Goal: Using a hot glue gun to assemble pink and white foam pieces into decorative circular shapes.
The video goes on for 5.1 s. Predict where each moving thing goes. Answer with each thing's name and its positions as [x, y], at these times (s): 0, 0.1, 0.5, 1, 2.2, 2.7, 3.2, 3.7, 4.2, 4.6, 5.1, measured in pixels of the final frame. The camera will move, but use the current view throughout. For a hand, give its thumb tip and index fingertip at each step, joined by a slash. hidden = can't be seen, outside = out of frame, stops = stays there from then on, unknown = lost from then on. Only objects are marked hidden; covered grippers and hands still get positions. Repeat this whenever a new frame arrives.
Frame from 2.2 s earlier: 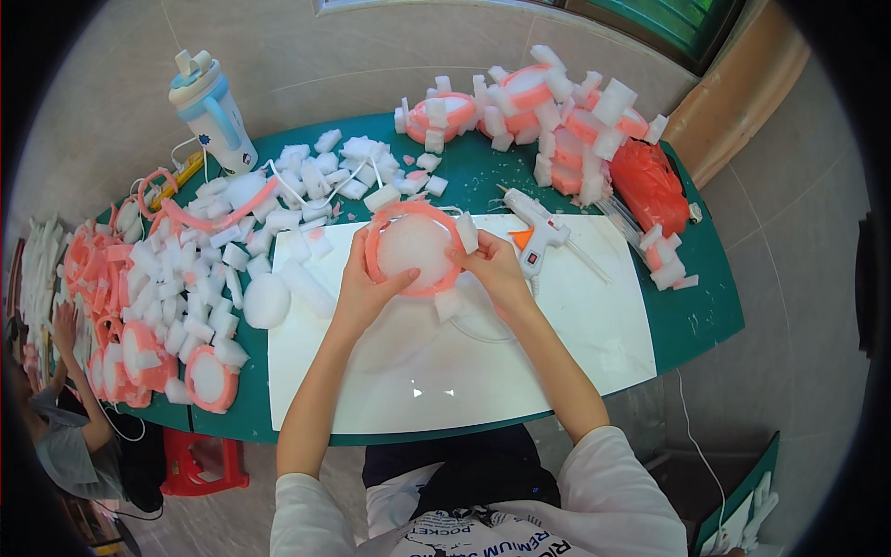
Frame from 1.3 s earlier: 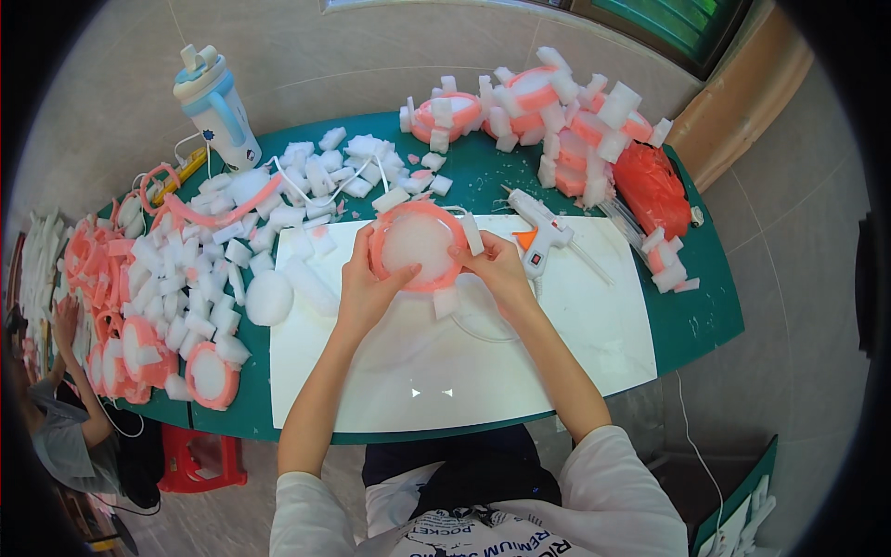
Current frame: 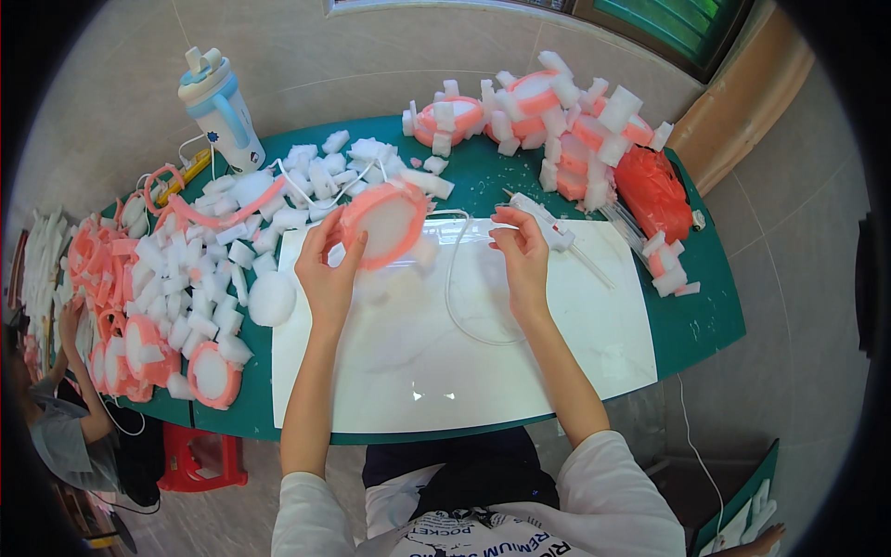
pink foam ring with white disc: [383, 226] [380, 232] [386, 239] [398, 245] stops
white hot glue gun: [547, 227] [547, 227] [547, 227] [547, 227] [541, 220] [557, 173] [501, 231] [484, 247] [488, 245] stops
left hand: [361, 236]/[341, 211] [363, 237]/[343, 213] [372, 243]/[357, 217] [386, 254]/[374, 230] [377, 245]/[365, 220] [383, 248]/[369, 230] stops
right hand: [496, 232]/[496, 211] [494, 232]/[495, 212] [475, 244]/[476, 222] [470, 250]/[472, 225] [534, 238]/[549, 254] [555, 208]/[534, 192] [492, 281]/[477, 266] [470, 290]/[470, 288] [475, 290]/[476, 290] stops

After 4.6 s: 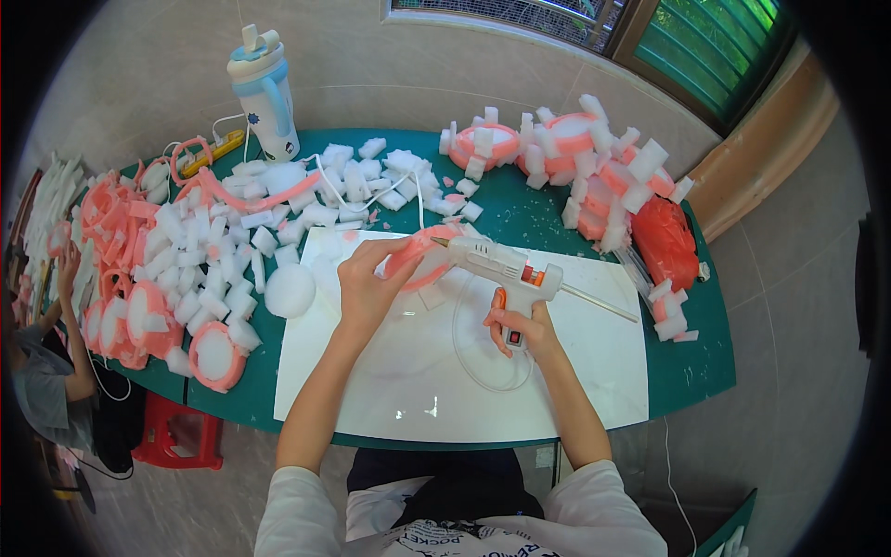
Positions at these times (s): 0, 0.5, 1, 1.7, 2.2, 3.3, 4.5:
white hot glue gun: [515, 272] [517, 270] [560, 240] [576, 254] [571, 263] stops
white rectangular foam block: [259, 272] [259, 272] [259, 272] [259, 272] [259, 272] [359, 243] [445, 251]
left hand: [414, 261]/[404, 242] [412, 259]/[401, 243] [408, 258]/[399, 241] [423, 257]/[412, 241] [434, 255]/[421, 240] [417, 256]/[408, 243] [426, 266]/[418, 250]
right hand: [496, 315]/[495, 314] [497, 314]/[498, 311] [550, 276]/[531, 254] [576, 264]/[576, 280] [340, 350]/[334, 336] [364, 263]/[367, 227] [463, 280]/[454, 253]

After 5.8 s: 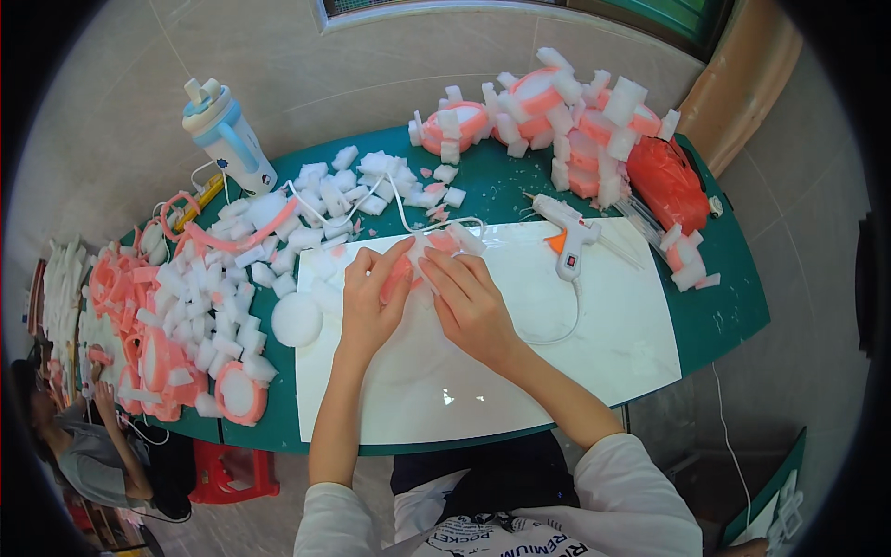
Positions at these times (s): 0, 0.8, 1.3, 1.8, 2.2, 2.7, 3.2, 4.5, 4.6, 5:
left hand: [408, 277]/[410, 242] [403, 274]/[404, 241] [399, 268]/[403, 238] [401, 266]/[408, 236] [403, 269]/[411, 239] [388, 270]/[393, 238] [399, 280]/[400, 240] [411, 290]/[403, 244] [410, 290]/[400, 245] [403, 284]/[389, 246]
right hand: [442, 291]/[424, 261] [431, 292]/[421, 260] [429, 291]/[416, 260] [431, 288]/[426, 252] [404, 467]/[411, 459] [435, 496]/[434, 487] [436, 496]/[436, 486] stops

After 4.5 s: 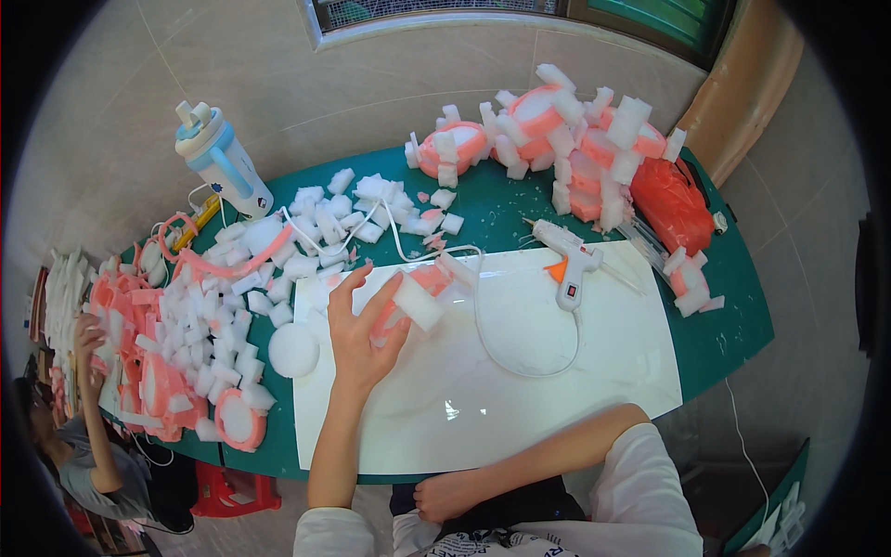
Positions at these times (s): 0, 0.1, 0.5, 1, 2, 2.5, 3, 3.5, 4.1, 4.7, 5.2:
white rectangular foam block: [418, 302] [417, 302] [406, 303] [401, 301] [396, 292] [398, 288] [404, 303] stops
left hand: [406, 324]/[397, 278] [406, 325]/[395, 279] [399, 318]/[383, 281] [393, 316]/[384, 277] [391, 307]/[384, 270] stops
right hand: [437, 515]/[435, 506] [437, 514]/[434, 505] [437, 513]/[435, 505] [437, 516]/[433, 507] [395, 320]/[398, 295] [397, 325]/[400, 297] [404, 326]/[396, 292] [412, 323]/[402, 291] stops

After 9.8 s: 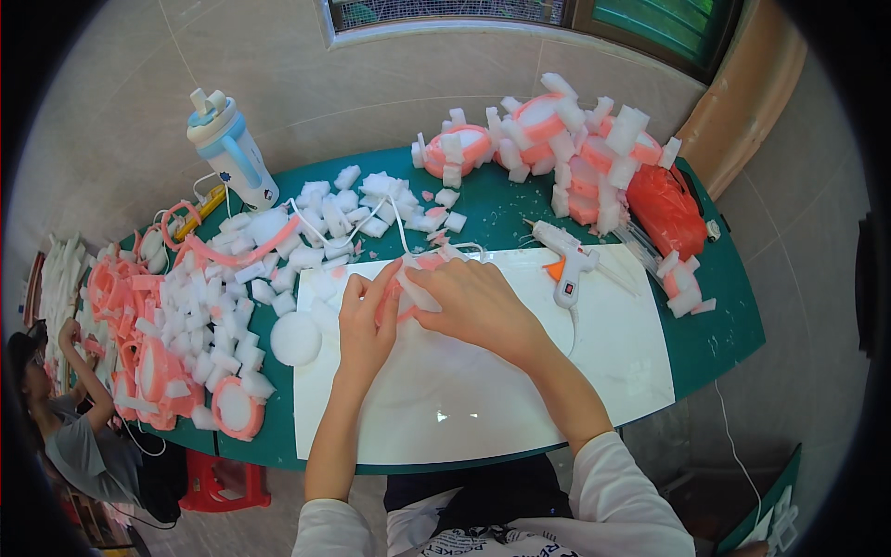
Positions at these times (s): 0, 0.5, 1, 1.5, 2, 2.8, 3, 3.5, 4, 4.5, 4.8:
right hand: [419, 315]/[410, 273] [416, 316]/[410, 275] [416, 316]/[409, 275] [414, 316]/[409, 274] [414, 301]/[412, 275] [420, 292]/[410, 273] [416, 306]/[412, 275] [412, 316]/[411, 280] stops

